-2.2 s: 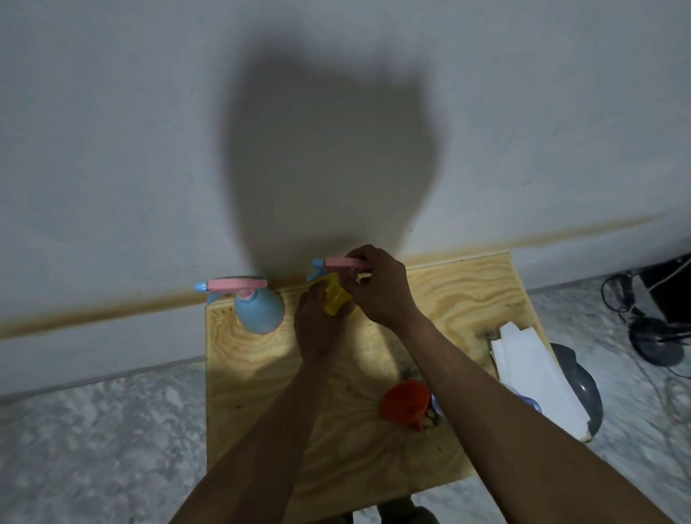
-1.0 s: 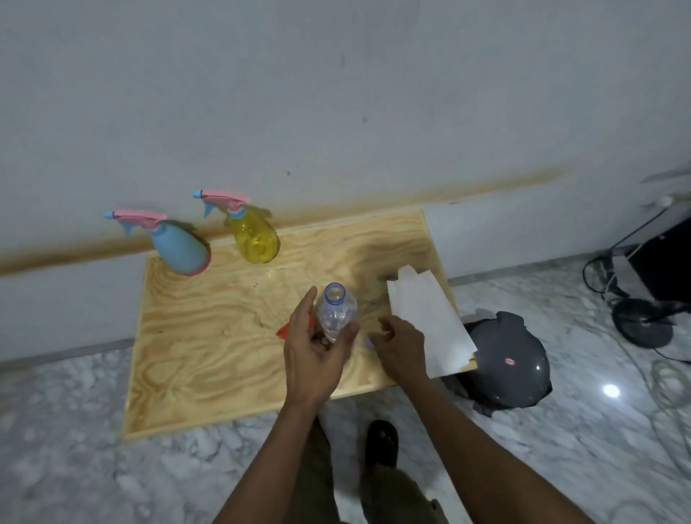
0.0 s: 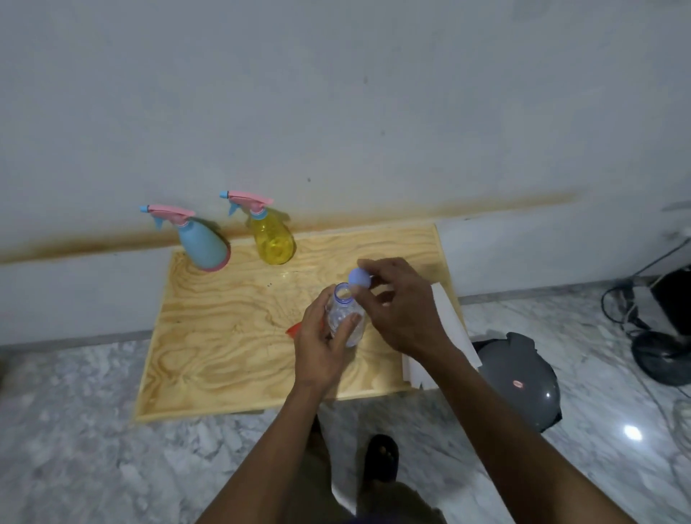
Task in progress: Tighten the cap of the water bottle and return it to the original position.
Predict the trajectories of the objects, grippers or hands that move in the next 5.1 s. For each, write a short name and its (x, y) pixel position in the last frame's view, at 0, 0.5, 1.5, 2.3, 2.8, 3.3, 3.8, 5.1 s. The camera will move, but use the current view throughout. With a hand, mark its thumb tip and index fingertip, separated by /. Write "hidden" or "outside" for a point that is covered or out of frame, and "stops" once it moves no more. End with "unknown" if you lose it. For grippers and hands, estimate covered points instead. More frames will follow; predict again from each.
clear plastic water bottle: (345, 313) (345, 312) (346, 315) (347, 317) (348, 317) (348, 317) (347, 316) (414, 212)
blue bottle cap: (360, 279) (344, 288) (344, 289) (345, 290) (347, 289) (347, 291) (347, 290) (425, 172)
red plastic funnel: (295, 330) (295, 330) (295, 330) (295, 330) (295, 330) (306, 324) (304, 344) (349, 235)
left hand: (353, 314)/(333, 285) (355, 313)/(328, 285) (349, 317)/(332, 286) (349, 317)/(332, 287) (313, 340)/(283, 340) (320, 323)/(288, 318) (309, 346)/(291, 331) (351, 226)/(346, 219)
right hand: (357, 286)/(361, 261) (345, 299)/(339, 277) (335, 298)/(346, 279) (332, 301)/(347, 287) (335, 298)/(353, 284) (335, 303)/(355, 283) (336, 304)/(354, 286) (414, 180)/(429, 169)

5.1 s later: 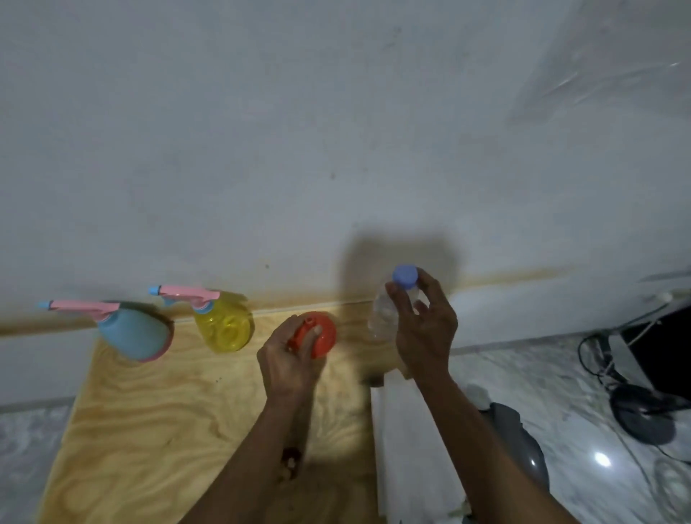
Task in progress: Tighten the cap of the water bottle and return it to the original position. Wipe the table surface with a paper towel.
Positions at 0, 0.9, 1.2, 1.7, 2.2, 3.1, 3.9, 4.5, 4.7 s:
clear plastic water bottle: (391, 307) (373, 291) stops
blue bottle cap: (405, 276) (383, 259) stops
red plastic funnel: (315, 334) (332, 319) stops
white paper towel sheet: (418, 448) (418, 448) (418, 448) (418, 448) (418, 448) (417, 439) (416, 453) (438, 433) (432, 425)
left hand: (317, 329)/(311, 319) (340, 316)/(329, 306) (337, 322)/(320, 307) (303, 427)/(301, 405) (337, 481)/(325, 450) (361, 475)/(342, 439) stops
right hand: (392, 285)/(409, 270) (371, 271)/(387, 252) (370, 275)/(390, 251) (413, 390)/(422, 375) (393, 451)/(408, 437) (435, 444)/(436, 453) (413, 445)/(414, 451) (463, 413)/(467, 409) (453, 415)/(455, 398)

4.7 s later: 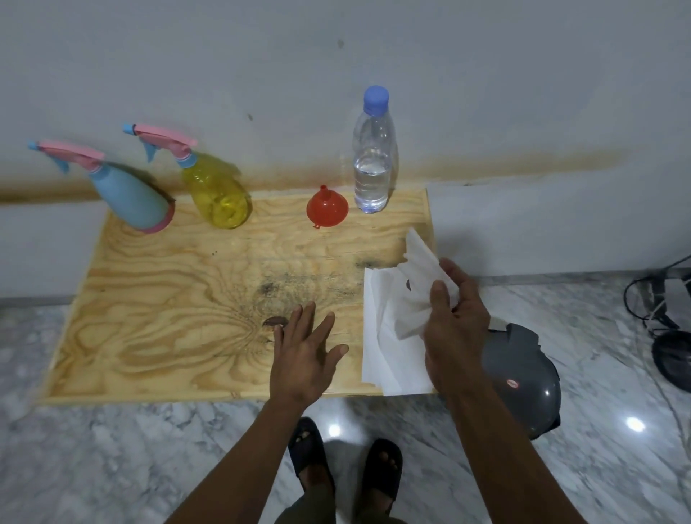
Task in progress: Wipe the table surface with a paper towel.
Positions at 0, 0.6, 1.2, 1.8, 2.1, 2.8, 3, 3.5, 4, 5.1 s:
white paper towel sheet: (417, 292) (304, 265) (286, 241) (298, 238) (295, 239) (127, 269) (146, 275) (283, 267) (272, 310) (127, 328)
left hand: (345, 344)/(329, 316) (181, 328)/(185, 314) (86, 330)/(86, 321) (85, 328)/(87, 317) (90, 330)/(89, 313) (85, 331)/(89, 311) (94, 335)/(91, 316) (98, 341)/(93, 322) (91, 353)/(85, 328) (71, 358)/(80, 334)
right hand: (440, 280)/(445, 260) (301, 257)/(314, 235) (259, 263)/(283, 241) (269, 252)/(294, 241) (266, 254)/(291, 236) (103, 297)/(121, 267) (131, 308)/(145, 283) (260, 303)/(279, 275) (232, 347)/(266, 319) (119, 378)/(128, 341)

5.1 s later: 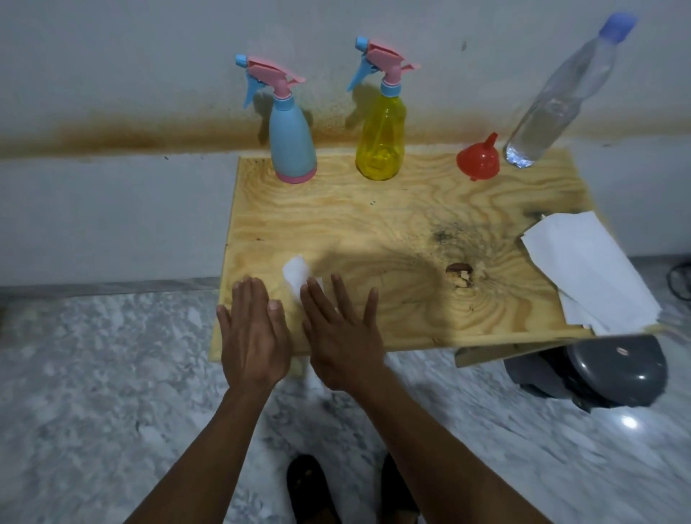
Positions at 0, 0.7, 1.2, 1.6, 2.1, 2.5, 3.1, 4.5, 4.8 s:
white paper towel sheet: (300, 278) (471, 273) (507, 295) (671, 369) outside hidden hidden outside outside
left hand: (268, 301)/(253, 282) (357, 315)/(328, 289) (397, 314)/(367, 296) (475, 325)/(429, 285) outside outside outside outside outside/(675, 327)
right hand: (311, 326)/(308, 290) (471, 313)/(471, 282) (495, 316)/(494, 312) (664, 367)/(643, 366) outside outside outside outside outside

